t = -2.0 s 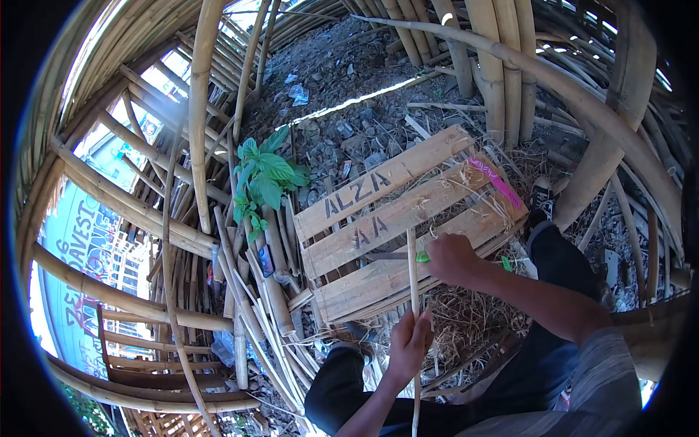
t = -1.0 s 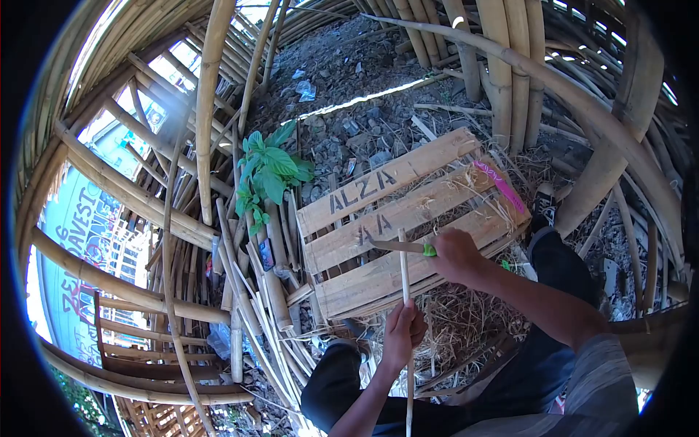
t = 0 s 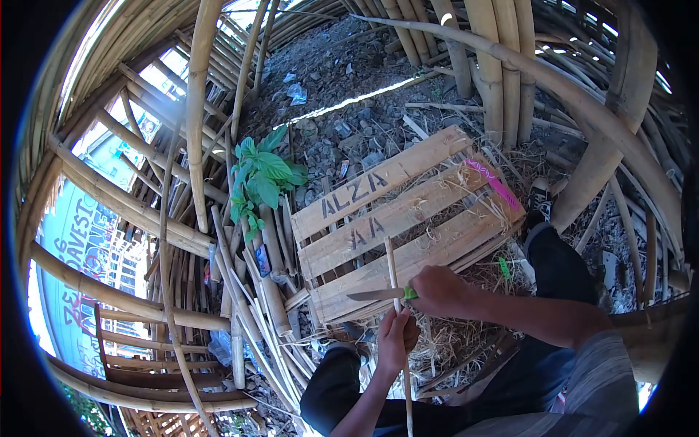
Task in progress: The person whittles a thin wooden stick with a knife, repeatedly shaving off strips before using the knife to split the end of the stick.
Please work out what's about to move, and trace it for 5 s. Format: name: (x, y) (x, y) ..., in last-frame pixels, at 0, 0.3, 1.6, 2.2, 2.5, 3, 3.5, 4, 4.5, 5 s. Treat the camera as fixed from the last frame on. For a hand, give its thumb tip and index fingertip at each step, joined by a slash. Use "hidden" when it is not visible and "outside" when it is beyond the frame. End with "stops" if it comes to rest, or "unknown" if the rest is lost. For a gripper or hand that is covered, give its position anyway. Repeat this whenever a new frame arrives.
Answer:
knife with green handle: (392, 294) (402, 262) (441, 173) (425, 245) (407, 293) (406, 279) (404, 274) (405, 263) (404, 273) (400, 299)
left hand: (404, 310)/(403, 324) (408, 314)/(406, 323) (398, 312)/(402, 332) (397, 310)/(402, 322) (404, 310)/(409, 321) (391, 302)/(401, 326) (394, 303)/(401, 328) (398, 309)/(404, 331) stops
right hand: (413, 291)/(423, 285) (413, 275)/(426, 271) (448, 191)/(462, 193) (420, 252)/(441, 257) (415, 288)/(422, 284) (417, 285)/(422, 278) (418, 281)/(425, 276) (420, 271)/(426, 264) (417, 280)/(425, 275) (414, 291)/(422, 284)

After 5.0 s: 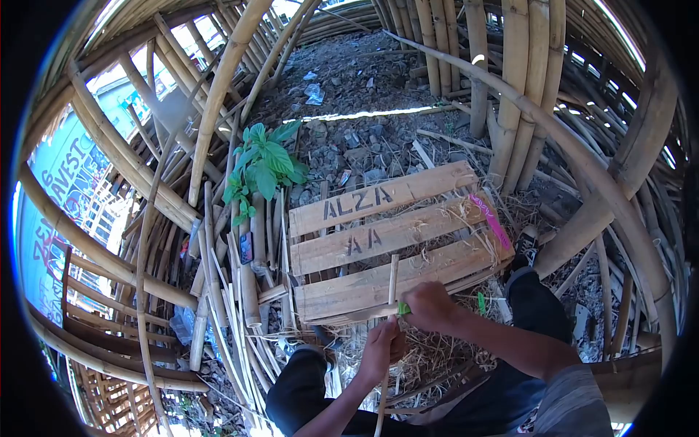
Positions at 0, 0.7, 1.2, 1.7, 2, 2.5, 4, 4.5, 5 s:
knife with green handle: (389, 310) (426, 242) (408, 272) (406, 273) (389, 308) (388, 308) (396, 287) (396, 291) (405, 268)
left hand: (390, 318)/(391, 339) (378, 312)/(379, 335) (395, 313)/(400, 328) (393, 316)/(394, 337) (390, 316)/(392, 337) (392, 318)/(394, 337) stops
right hand: (404, 305)/(412, 300) (425, 254)/(438, 261) (416, 280)/(425, 278) (416, 283)/(422, 278) (406, 305)/(410, 299) (406, 309)/(410, 302) (405, 296)/(414, 294) (411, 296)/(419, 291) (415, 279)/(424, 277)

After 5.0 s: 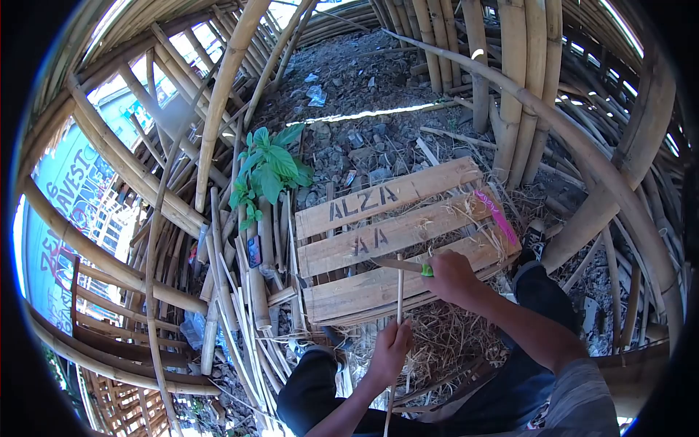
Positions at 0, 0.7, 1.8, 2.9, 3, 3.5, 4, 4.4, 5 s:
knife with green handle: (412, 267) (404, 291) (399, 298) (394, 305) (400, 288) (400, 290) (395, 304) stops
right hand: (422, 277)/(431, 275) (415, 299)/(423, 296) (415, 304)/(421, 299) (412, 308)/(419, 301) (415, 297)/(422, 290) (414, 300)/(421, 293) (413, 309)/(418, 301) stops

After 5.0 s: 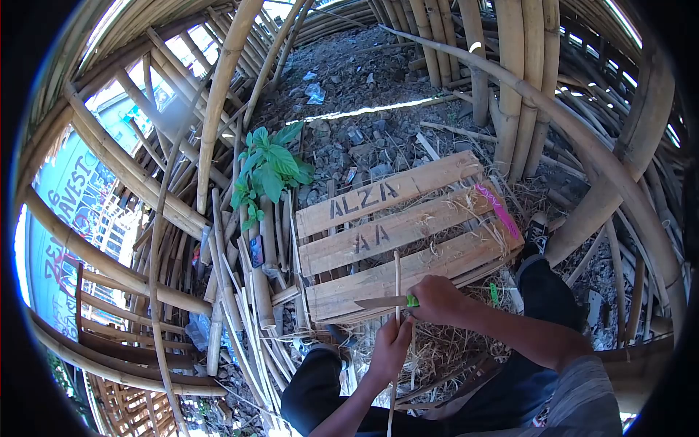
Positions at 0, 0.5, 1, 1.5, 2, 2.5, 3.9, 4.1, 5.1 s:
knife with green handle: (395, 302) (396, 300) (395, 302) (395, 303) (400, 284) (403, 279) (399, 289) (395, 300) (398, 293)
right hand: (412, 307)/(419, 300) (412, 305)/(420, 300) (412, 309)/(418, 300) (411, 311)/(418, 301) (417, 292)/(425, 286) (417, 287)/(428, 281) (416, 300)/(425, 291) (414, 309)/(421, 299) (414, 300)/(423, 296)

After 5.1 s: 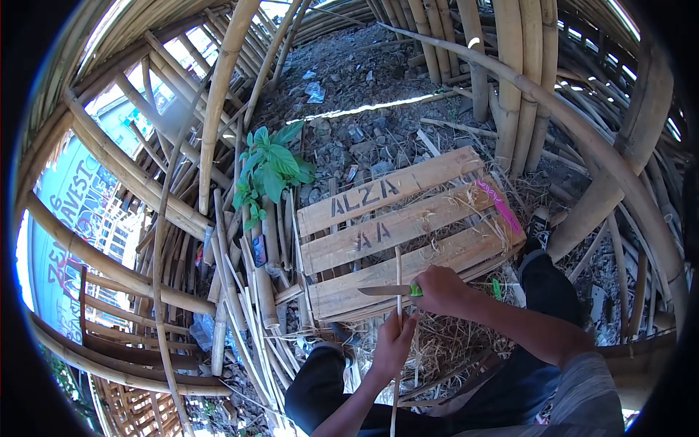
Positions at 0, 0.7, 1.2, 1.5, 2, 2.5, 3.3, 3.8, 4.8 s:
knife with green handle: (400, 290) (399, 292) (397, 299) (398, 297) (397, 297) (397, 296) (400, 286) (401, 286) (395, 309)

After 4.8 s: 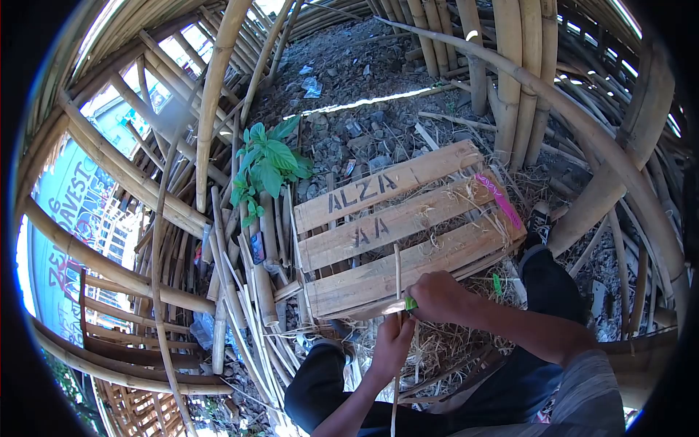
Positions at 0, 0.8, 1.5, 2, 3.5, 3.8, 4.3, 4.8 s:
knife with green handle: (394, 307) (398, 293) (395, 299) (398, 293) (396, 297) (398, 286) (394, 297) (399, 281)
right hand: (414, 308)/(419, 297) (415, 301)/(422, 289) (414, 307)/(420, 297) (415, 302)/(423, 294) (415, 298)/(426, 293) (415, 287)/(425, 284) (412, 298)/(423, 291) (414, 289)/(424, 284)

